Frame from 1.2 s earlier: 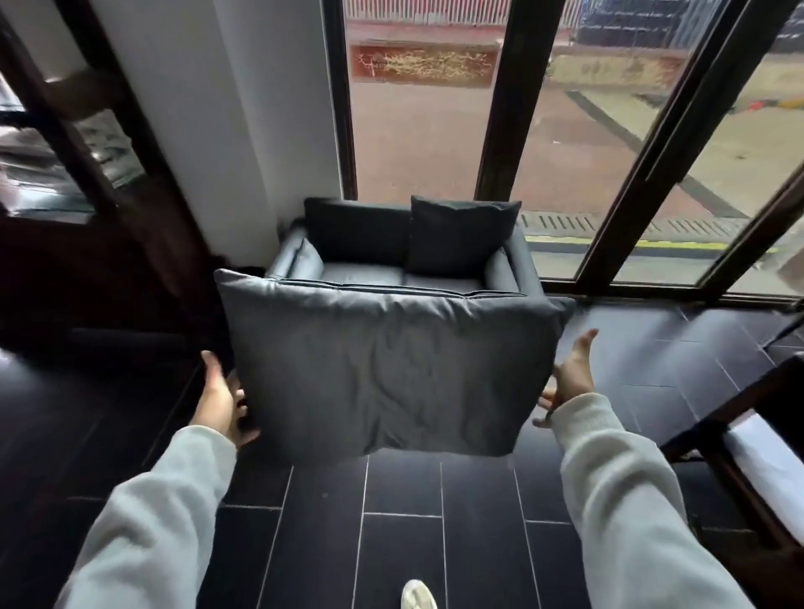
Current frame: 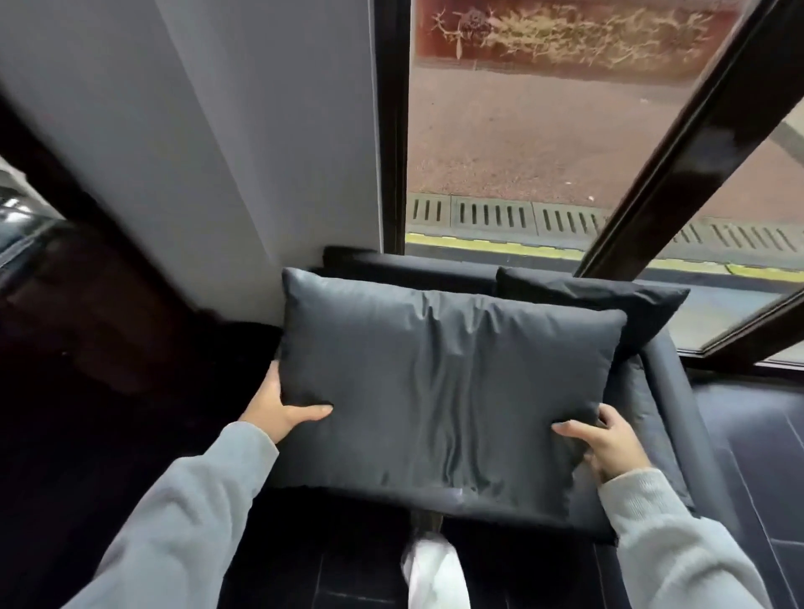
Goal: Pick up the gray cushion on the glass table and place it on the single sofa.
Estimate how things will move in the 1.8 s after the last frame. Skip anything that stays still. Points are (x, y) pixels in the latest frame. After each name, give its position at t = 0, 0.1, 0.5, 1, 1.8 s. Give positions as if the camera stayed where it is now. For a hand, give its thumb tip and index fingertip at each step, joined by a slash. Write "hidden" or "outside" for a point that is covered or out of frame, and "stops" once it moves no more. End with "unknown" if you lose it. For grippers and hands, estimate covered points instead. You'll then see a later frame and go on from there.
gray rectangular cushion: (442, 392) (444, 344) (422, 251) (393, 279) (408, 288)
left hand: (331, 412)/(302, 360) (343, 362)/(315, 322) (354, 250)/(334, 237) (334, 292)/(324, 275) (371, 301)/(376, 265)
right hand: (552, 434)/(564, 409) (534, 388)/(547, 364) (487, 283)/(496, 275) (449, 289)/(464, 281) (450, 310)/(454, 275)

